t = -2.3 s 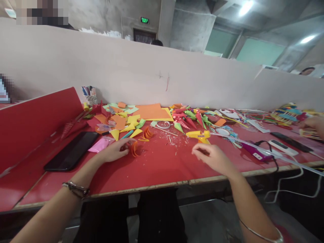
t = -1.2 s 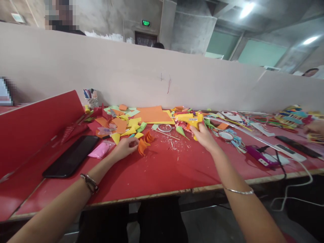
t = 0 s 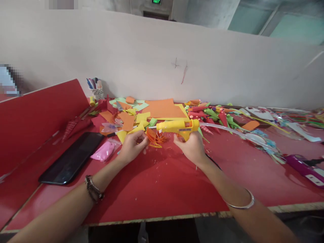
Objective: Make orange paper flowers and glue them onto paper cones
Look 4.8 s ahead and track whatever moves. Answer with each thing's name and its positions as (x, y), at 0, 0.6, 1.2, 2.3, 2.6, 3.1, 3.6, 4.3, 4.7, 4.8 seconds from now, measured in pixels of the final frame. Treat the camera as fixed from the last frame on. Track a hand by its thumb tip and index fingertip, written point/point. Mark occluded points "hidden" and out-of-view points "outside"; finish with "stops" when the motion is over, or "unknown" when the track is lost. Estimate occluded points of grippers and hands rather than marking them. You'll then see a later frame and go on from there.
yellow hot glue gun: (180, 127) (179, 126) (178, 127) (179, 126) (179, 126) (198, 123) (237, 142) stops
orange curled paper flower: (155, 138) (155, 138) (154, 136) (154, 136) (154, 136) (155, 137) (155, 139) (152, 144) (150, 146) (150, 147)
left hand: (149, 138)/(146, 144) (150, 138)/(146, 144) (148, 137)/(144, 143) (144, 134)/(142, 141) (144, 134)/(142, 140) (146, 137)/(143, 142) (147, 139)/(144, 144) (141, 147)/(139, 153) (136, 150)/(135, 155) (137, 150)/(137, 155)
right hand: (176, 134)/(176, 134) (177, 135)/(176, 135) (177, 135)/(175, 133) (180, 136)/(179, 134) (180, 136)/(178, 133) (195, 131)/(197, 125) (232, 148)/(237, 145) (233, 169)/(241, 170) (166, 137)/(165, 135) (162, 137)/(162, 135)

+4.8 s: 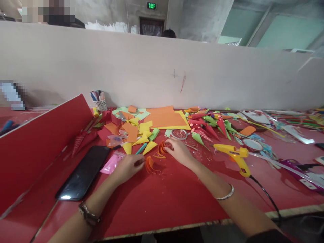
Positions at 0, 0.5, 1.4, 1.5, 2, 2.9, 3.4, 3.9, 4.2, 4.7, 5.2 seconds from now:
orange curled paper flower: (155, 159) (158, 165) (155, 171) stops
left hand: (143, 162)/(143, 167) (147, 164)/(150, 165) (151, 165)/(154, 166) (151, 165)/(154, 165) (149, 165)/(152, 158) (152, 166)/(153, 168) (152, 166)/(152, 170) (152, 167)/(151, 171) (151, 166)/(150, 170) (152, 167)/(151, 170) (153, 169)/(151, 175)
right hand: (166, 147)/(165, 145) (171, 157)/(167, 156) (162, 171)/(160, 167) (162, 169)/(161, 168) (163, 166)/(162, 165) (162, 168)/(159, 170) (161, 167)/(160, 169) (161, 167)/(160, 168) (162, 166)/(160, 162) (161, 168)/(160, 169) (160, 169)/(160, 173)

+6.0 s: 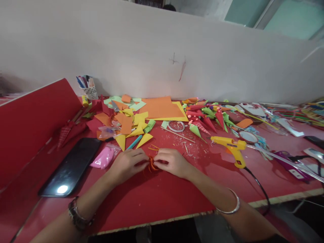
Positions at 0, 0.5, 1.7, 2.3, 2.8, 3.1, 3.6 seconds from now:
left hand: (147, 162)/(148, 161) (146, 161)/(148, 162) (147, 161)/(148, 160) (147, 163)/(148, 167) (145, 164)/(142, 160) (147, 166)/(145, 157) (148, 164)/(148, 163)
right hand: (155, 163)/(155, 164) (155, 164)/(156, 163) (156, 163)/(155, 163) (156, 163)/(157, 166) (159, 160)/(157, 158) (155, 173)/(154, 151) (159, 163)/(158, 164)

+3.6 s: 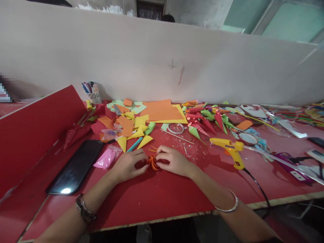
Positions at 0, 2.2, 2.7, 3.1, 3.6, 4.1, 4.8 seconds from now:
left hand: (148, 165)/(148, 164) (142, 157)/(142, 142) (147, 161)/(151, 152) (146, 158)/(147, 161) (149, 160)/(148, 164) (128, 142)/(119, 135) (121, 141)/(118, 134)
right hand: (158, 163)/(157, 164) (158, 161)/(155, 158) (158, 161)/(158, 163) (157, 160)/(159, 164) (159, 158)/(161, 162) (160, 154)/(158, 154) (163, 153)/(161, 155)

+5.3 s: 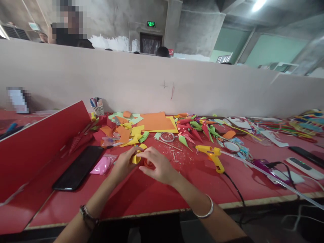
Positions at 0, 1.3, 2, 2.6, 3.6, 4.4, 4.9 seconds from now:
yellow hot glue gun: (211, 153) (211, 153) (164, 137) (160, 141) (160, 142) (159, 142) (158, 142)
yellow paper cone: (136, 159) (139, 149) (136, 146) (136, 146) (139, 148) (137, 148) (136, 150)
left hand: (139, 159)/(142, 152) (142, 152)/(139, 155) (134, 146)/(133, 146) (137, 147)/(136, 146) (139, 150)/(137, 149) (136, 149)/(132, 151) (135, 149)/(132, 150)
right hand: (141, 168)/(138, 157) (211, 167)/(220, 161) (161, 145)/(169, 140) (162, 148)/(165, 144) (168, 146)/(167, 138) (168, 146)/(165, 141) (165, 147)/(164, 140)

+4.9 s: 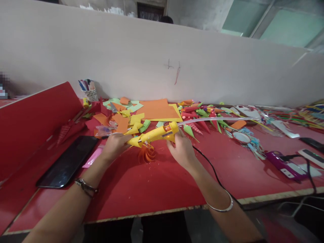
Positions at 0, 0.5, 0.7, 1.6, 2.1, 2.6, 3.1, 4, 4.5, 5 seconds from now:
yellow hot glue gun: (161, 133) (162, 131) (160, 133) (161, 134) (159, 134) (160, 132) (161, 132) (161, 130) (163, 129) (201, 124)
yellow paper cone: (135, 142) (138, 140) (137, 142) (134, 136) (132, 135) (131, 135) (133, 138) (132, 137) (130, 134) (128, 131)
left hand: (133, 140)/(131, 142) (142, 147)/(135, 143) (141, 146)/(139, 142) (132, 135)/(129, 136) (130, 134)/(126, 135) (128, 133)/(126, 136) (133, 134)/(128, 138) (134, 135)/(127, 139) (127, 132)/(124, 136) (126, 133)/(123, 137)
right hand: (170, 139)/(168, 130) (169, 137)/(169, 127) (168, 139)/(167, 130) (168, 138)/(167, 131) (169, 139)/(166, 129) (170, 139)/(167, 129) (165, 138)/(168, 127) (168, 138)/(168, 126) (169, 137)/(169, 126) (197, 133)/(206, 124)

